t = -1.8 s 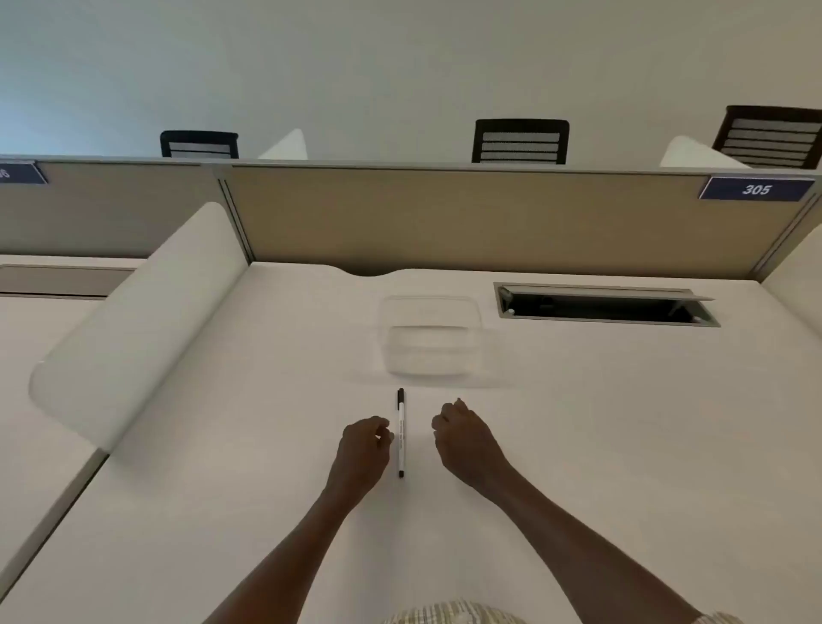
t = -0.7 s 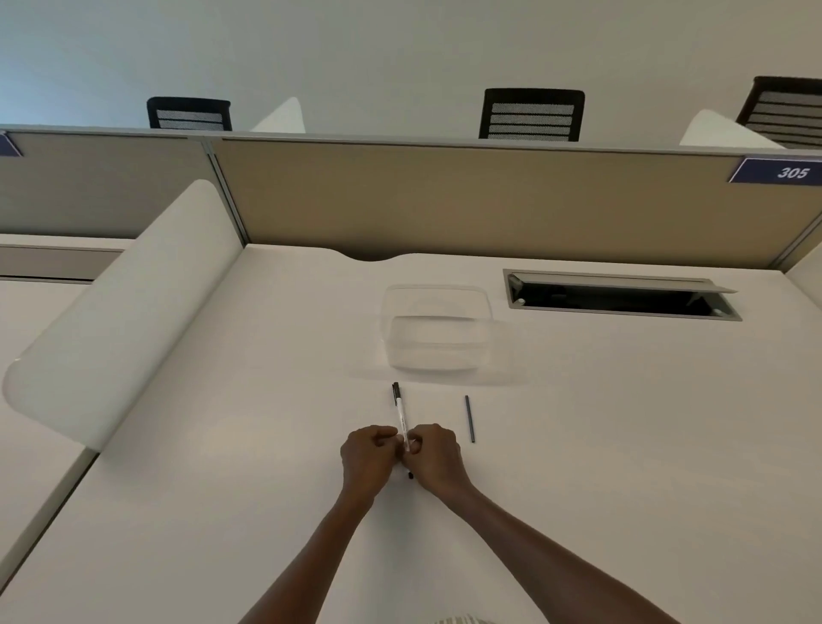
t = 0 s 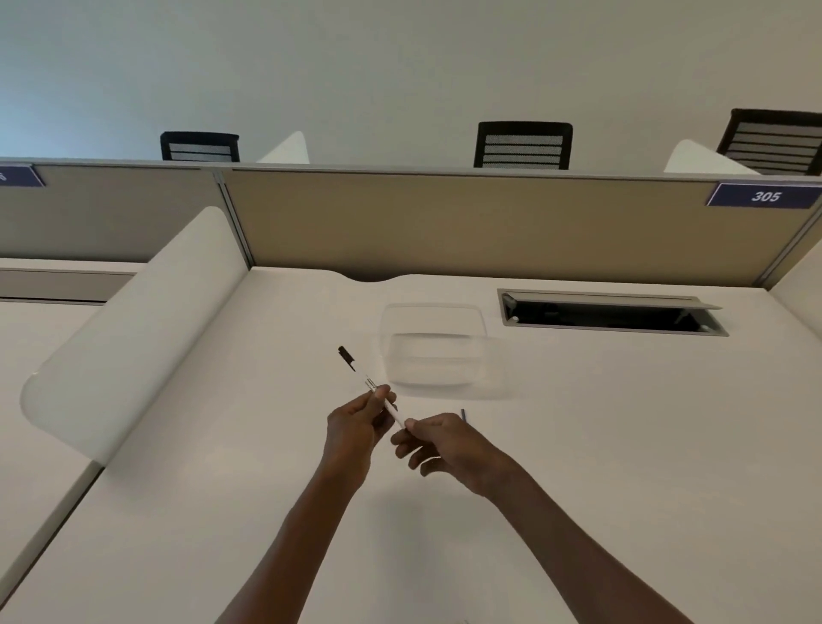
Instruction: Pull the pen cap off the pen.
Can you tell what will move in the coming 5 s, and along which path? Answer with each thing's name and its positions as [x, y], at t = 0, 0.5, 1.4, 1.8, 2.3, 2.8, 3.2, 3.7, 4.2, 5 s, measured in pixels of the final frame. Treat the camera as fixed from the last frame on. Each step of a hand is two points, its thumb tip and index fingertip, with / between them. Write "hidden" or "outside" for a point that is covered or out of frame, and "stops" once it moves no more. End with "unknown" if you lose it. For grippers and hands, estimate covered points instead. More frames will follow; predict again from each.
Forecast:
white pen with black end: [372, 385] [378, 369] [372, 347] [365, 373] [369, 345] [369, 364] [368, 348] [364, 346] [357, 350] [354, 362]
left hand: [383, 393]/[395, 395] [387, 378]/[396, 374] [379, 353]/[392, 347] [384, 367]/[392, 371] [377, 349]/[390, 345] [389, 363]/[397, 367] [381, 350]/[391, 353] [381, 351]/[389, 351] [375, 352]/[385, 353] [372, 358]/[377, 361]
right hand: [408, 421]/[395, 445] [415, 402]/[409, 422] [412, 378]/[403, 396] [433, 391]/[419, 401] [409, 375]/[394, 396] [429, 389]/[423, 395] [417, 362]/[401, 388] [417, 370]/[407, 391] [411, 366]/[408, 381] [407, 374]/[411, 385]

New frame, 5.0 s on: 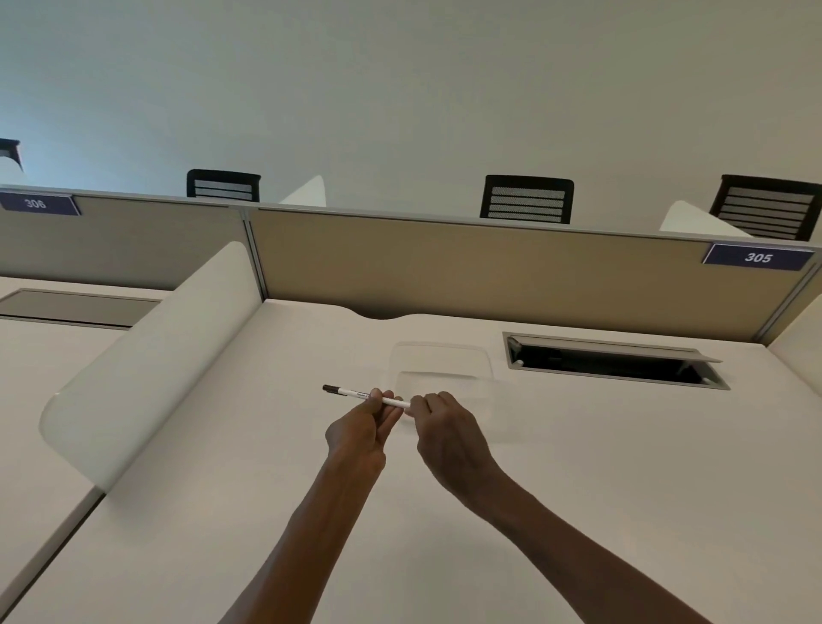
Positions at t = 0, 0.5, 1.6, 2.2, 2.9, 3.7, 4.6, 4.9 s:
white pen with black end: [367, 398] [360, 385] [355, 389] [356, 402] [365, 405] [360, 432] stops
left hand: [385, 395]/[390, 398] [377, 387]/[383, 389] [371, 390]/[377, 389] [374, 397]/[378, 399] [395, 410]/[402, 383] [393, 428]/[401, 411] [387, 427]/[394, 410] [385, 428]/[391, 410]
right hand: [419, 412]/[421, 423] [414, 402]/[409, 421] [390, 400]/[398, 424] [410, 421]/[401, 421] [405, 399]/[402, 411] [417, 407]/[419, 437] [415, 408]/[416, 417] [417, 409]/[420, 429]

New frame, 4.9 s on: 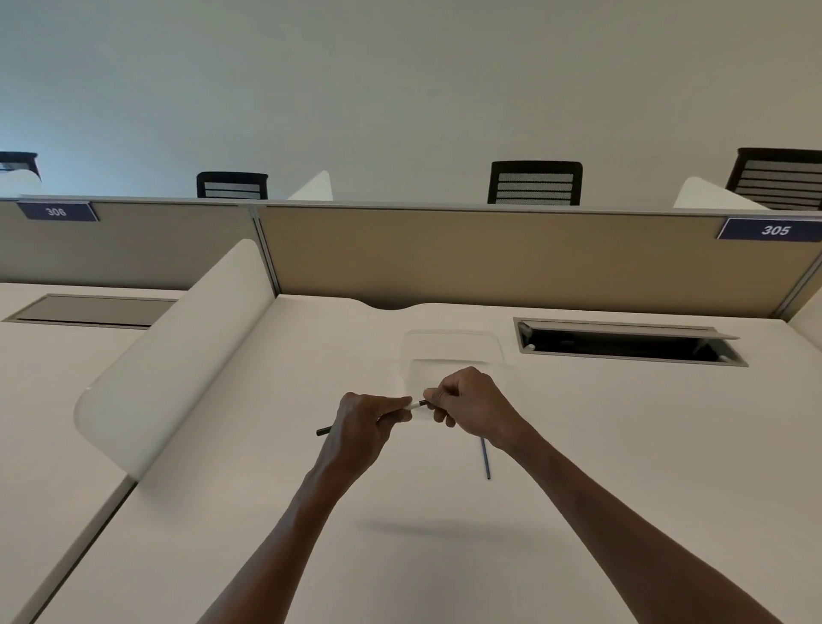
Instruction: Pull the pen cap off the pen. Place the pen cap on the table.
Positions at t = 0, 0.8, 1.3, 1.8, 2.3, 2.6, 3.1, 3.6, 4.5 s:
white pen with black end: [370, 418] [372, 419] [372, 418] [373, 412] [372, 410] [375, 405] [380, 404] [383, 407] [428, 409]
black pen cap: [426, 403] [429, 398] [430, 402] [429, 391] [453, 424] [460, 449] [459, 451] [458, 451] hidden
left hand: [398, 411]/[404, 394] [399, 414]/[401, 396] [399, 415]/[403, 399] [393, 413]/[397, 394] [390, 409]/[392, 392] [391, 408]/[391, 388] [396, 406]/[396, 387] [395, 408]/[396, 392] [423, 416]/[433, 400]
right hand: [429, 391]/[432, 410] [433, 403]/[427, 393] [434, 386]/[439, 411] [443, 396]/[435, 388] [458, 441]/[455, 439] [459, 458]/[462, 455] [458, 452]/[467, 459] [457, 455]/[470, 459] [419, 418]/[416, 418]

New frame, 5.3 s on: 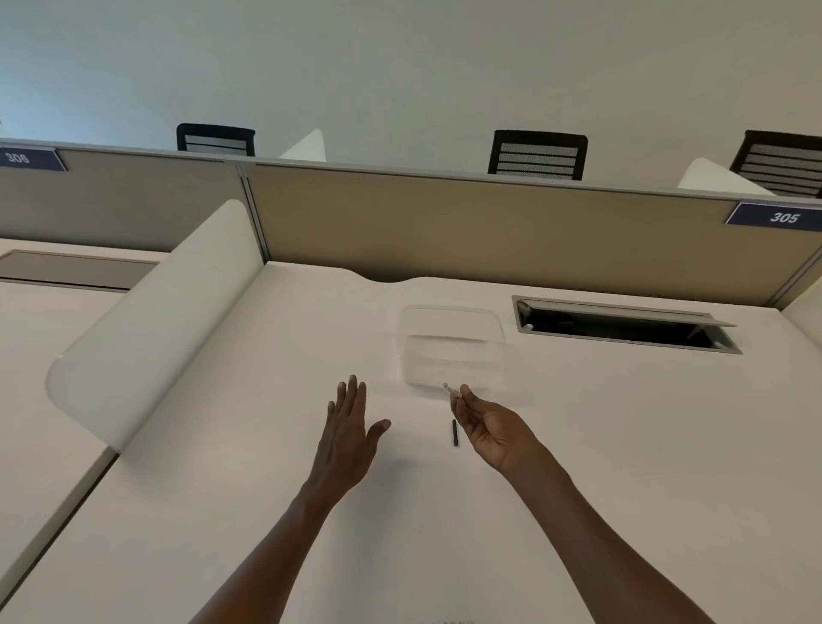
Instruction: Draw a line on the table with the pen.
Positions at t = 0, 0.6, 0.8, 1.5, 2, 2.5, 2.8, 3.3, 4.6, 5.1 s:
white pen with black end: [457, 396] [450, 400] [446, 400] [396, 411] [397, 404] [395, 408] [395, 408] [394, 409] [393, 409] [387, 404]
left hand: [383, 418]/[358, 381] [366, 435]/[340, 407] stops
right hand: [459, 392]/[455, 394] [455, 397]/[459, 396] [458, 392]/[476, 388] [394, 405]/[390, 380] [398, 398]/[396, 370] [396, 406]/[389, 382] [395, 406]/[389, 382] [396, 408]/[387, 379] [393, 407]/[386, 377] [385, 403]/[378, 373]

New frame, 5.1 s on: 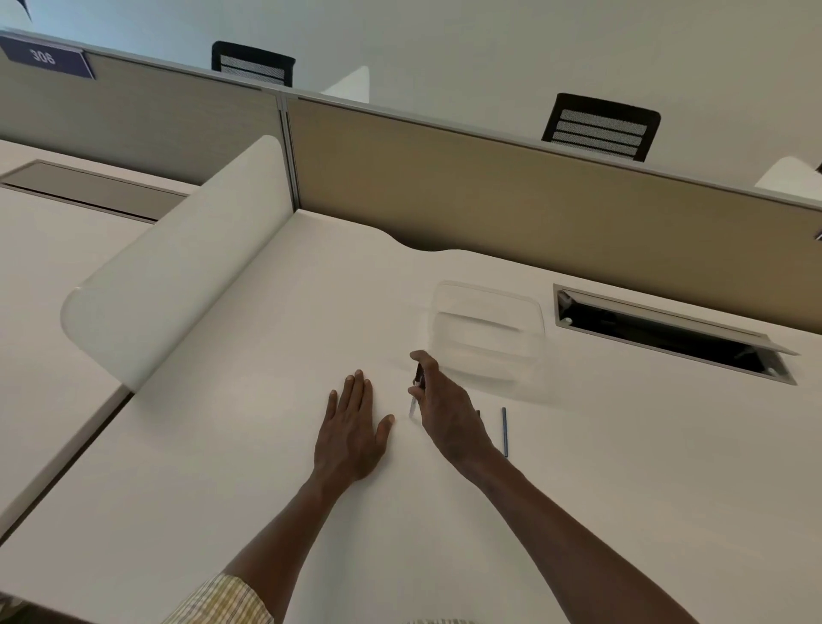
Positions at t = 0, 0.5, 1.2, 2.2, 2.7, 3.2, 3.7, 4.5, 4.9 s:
white pen with black end: [416, 390] [418, 394] [425, 353] [420, 393] [427, 377] [434, 351] [439, 357] [419, 356] [390, 350]
thin dark ink cartridge: hidden hidden hidden hidden [416, 410] [407, 393] stops
left hand: [386, 414]/[362, 380] [386, 415]/[363, 380] [386, 415]/[362, 380] [386, 415]/[362, 381] [386, 415]/[362, 380] [387, 416]/[361, 380] [385, 411]/[359, 377] [422, 371]/[427, 364] [398, 364]/[404, 362]
right hand: [414, 388]/[411, 356] [416, 394]/[413, 364] [425, 352]/[432, 316] [419, 392]/[418, 356] [426, 375]/[428, 331] [436, 351]/[440, 306] [438, 356]/[442, 309] [419, 352]/[420, 303] [441, 347]/[437, 347]

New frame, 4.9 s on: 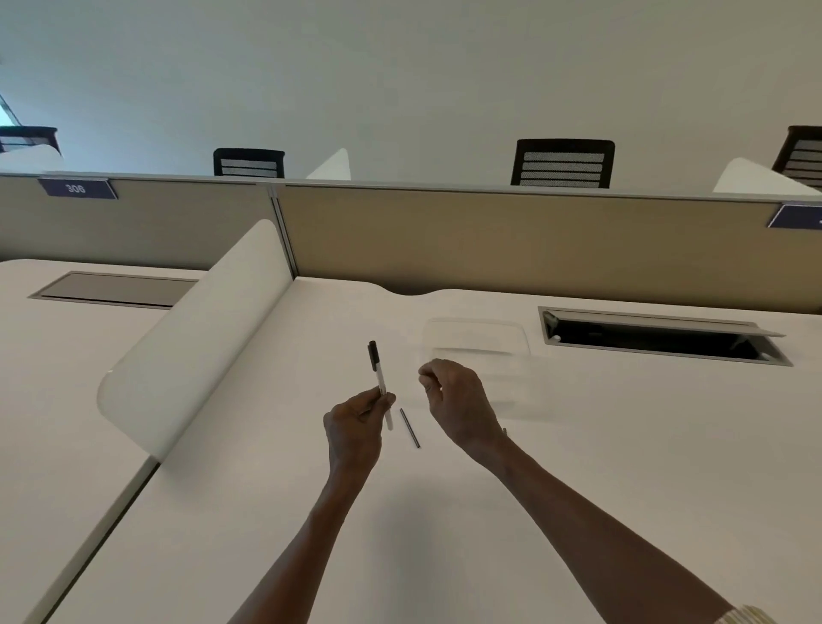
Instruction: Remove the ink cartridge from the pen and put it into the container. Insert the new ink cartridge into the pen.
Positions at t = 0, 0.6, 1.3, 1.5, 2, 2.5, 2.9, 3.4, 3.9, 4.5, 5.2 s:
white pen with black end: [381, 385] [365, 383] [375, 383] [377, 381] [389, 374] [390, 371] [396, 374] [399, 375] [401, 382] [422, 428] [414, 443]
thin dark ink cartridge: [410, 427] [410, 427] [411, 420] [414, 404] [448, 345] [473, 352] [469, 363] stops
left hand: [391, 397]/[395, 393] [374, 393]/[374, 387] [385, 393]/[382, 385] [387, 392]/[384, 385] [398, 385]/[397, 377] [400, 382]/[400, 373] [406, 384]/[405, 379] [410, 385]/[408, 380] [417, 393]/[420, 390] [428, 437]/[430, 410] [425, 443]/[427, 430]
right hand: [427, 375]/[423, 375] [415, 421]/[423, 431] [414, 424]/[421, 430] [421, 412]/[427, 426] [459, 347]/[463, 356] [478, 346]/[482, 349] [480, 356]/[480, 359] [474, 338]/[471, 344] [428, 414]/[422, 419] [459, 426]/[452, 423] [502, 422]/[498, 429]

